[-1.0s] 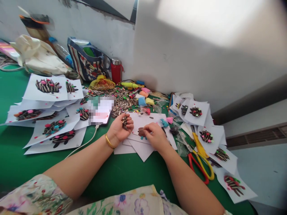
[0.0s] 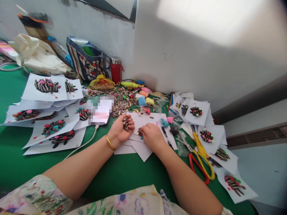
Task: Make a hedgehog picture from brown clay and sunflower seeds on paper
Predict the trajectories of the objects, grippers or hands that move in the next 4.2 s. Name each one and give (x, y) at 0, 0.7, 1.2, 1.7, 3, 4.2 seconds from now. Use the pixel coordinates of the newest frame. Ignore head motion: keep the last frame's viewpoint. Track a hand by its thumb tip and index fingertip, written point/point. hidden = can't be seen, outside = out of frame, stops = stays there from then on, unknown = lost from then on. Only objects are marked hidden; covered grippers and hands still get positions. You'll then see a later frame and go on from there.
handful of striped sunflower seeds: (126, 123) (127, 123) (128, 124) (136, 130) (130, 123) (130, 123)
left hand: (129, 115)/(129, 116) (128, 115)/(130, 115) (128, 116)/(132, 114) (137, 120)/(144, 119) (129, 115)/(135, 114) (129, 115)/(135, 114)
right hand: (142, 131)/(141, 132) (154, 130)/(147, 122) (152, 131)/(145, 120) (141, 131)/(138, 129) (147, 129)/(143, 129) (145, 132)/(140, 133)

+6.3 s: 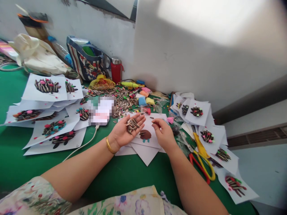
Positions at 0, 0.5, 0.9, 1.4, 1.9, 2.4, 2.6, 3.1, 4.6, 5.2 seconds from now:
striped sunflower seed: (152, 122) (147, 127) (144, 130) (144, 131) (144, 131) (143, 132) (143, 132) hidden hidden hidden
left hand: (130, 115)/(140, 113) (129, 115)/(138, 113) (129, 115)/(137, 113) (129, 115)/(137, 114) (130, 115)/(137, 113) (130, 115)/(137, 113) (130, 115)/(137, 113) (133, 117)/(142, 116) (135, 119)/(144, 117) (130, 115)/(138, 113)
right hand: (154, 124)/(150, 123) (150, 129)/(147, 127) (148, 130)/(143, 130) (146, 131)/(141, 134) (146, 131)/(141, 133) (145, 130)/(141, 133) (147, 130)/(141, 132) (139, 133)/(137, 131) (146, 131)/(141, 127) (147, 137)/(144, 138)

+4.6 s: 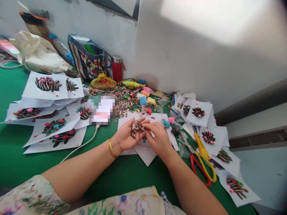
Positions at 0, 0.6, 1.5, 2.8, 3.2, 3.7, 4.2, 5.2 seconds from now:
handful of striped sunflower seeds: (137, 128) (132, 124) (132, 124) (137, 128) (138, 131) (139, 135) (135, 127) (131, 124)
striped sunflower seed: hidden hidden hidden hidden hidden (141, 127) (149, 124) (145, 130)
left hand: (136, 119)/(145, 117) (130, 115)/(138, 113) (131, 114)/(139, 113) (136, 119)/(145, 118) (138, 121)/(147, 119) (141, 123)/(150, 122) (135, 118)/(143, 117) (130, 116)/(136, 114)
right hand: (147, 131)/(142, 126) (148, 137)/(145, 138) (146, 136)/(144, 137) (137, 137)/(134, 137) (145, 131)/(141, 128) (146, 130)/(142, 129) (153, 126)/(150, 126) (147, 128)/(145, 129)

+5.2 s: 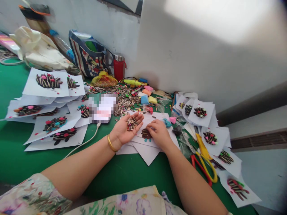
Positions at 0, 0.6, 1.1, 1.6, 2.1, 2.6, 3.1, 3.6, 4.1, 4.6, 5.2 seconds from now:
handful of striped sunflower seeds: (132, 123) (133, 124) (133, 125) (132, 125) (133, 125) (133, 126) (134, 125) (134, 125) (135, 125) (138, 129) (137, 126)
left hand: (131, 115)/(137, 113) (132, 116)/(138, 114) (133, 117)/(139, 116) (133, 117)/(139, 116) (133, 117)/(139, 116) (134, 117)/(140, 117) (134, 116)/(141, 117) (134, 116)/(141, 117) (135, 115)/(144, 114) (140, 119)/(149, 118) (136, 116)/(145, 116)
right hand: (148, 127)/(146, 128) (148, 127)/(146, 128) (148, 128)/(146, 130) (148, 129)/(145, 131) (147, 128)/(144, 129) (146, 128)/(144, 129) (146, 129)/(144, 130) (146, 129)/(144, 130) (148, 127)/(145, 126) (145, 129)/(144, 129) (153, 125)/(152, 127)

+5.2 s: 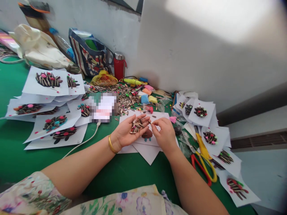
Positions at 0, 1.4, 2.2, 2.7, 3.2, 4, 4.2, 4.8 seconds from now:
handful of striped sunflower seeds: (137, 125) (132, 123) (132, 123) (132, 123) (136, 128) (140, 133) (139, 134) (135, 125)
striped sunflower seed: (150, 122) (147, 127) (146, 129) hidden hidden hidden hidden hidden
left hand: (136, 115)/(145, 115) (131, 114)/(138, 113) (131, 114)/(138, 114) (131, 114)/(139, 113) (137, 116)/(147, 116) (143, 122)/(149, 125) (144, 122)/(148, 124) (135, 116)/(143, 114)
right hand: (153, 125)/(152, 126) (150, 128)/(146, 128) (149, 128)/(146, 129) (150, 127)/(147, 127) (146, 130)/(140, 125) (148, 129)/(144, 126) (147, 128)/(143, 126) (155, 128)/(152, 128)

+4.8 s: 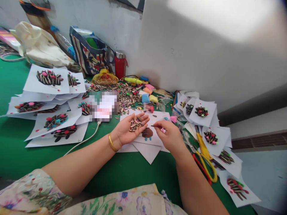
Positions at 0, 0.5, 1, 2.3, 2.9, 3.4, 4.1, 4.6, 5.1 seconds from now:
handful of striped sunflower seeds: (136, 124) (134, 122) (134, 122) (137, 130) (140, 130) (139, 136) (140, 134) (134, 122) (134, 123)
left hand: (135, 115)/(144, 113) (133, 113)/(141, 112) (133, 113)/(141, 112) (140, 118)/(151, 119) (142, 119)/(152, 119) (145, 122)/(149, 127) (145, 121)/(149, 127) (132, 112)/(141, 110) (132, 112)/(141, 111)
right hand: (156, 127)/(152, 127) (154, 131)/(150, 131) (151, 130)/(148, 131) (143, 131)/(139, 127) (148, 128)/(144, 124) (142, 131)/(139, 130) (147, 131)/(142, 129) (156, 128)/(154, 130) (153, 131)/(150, 132)

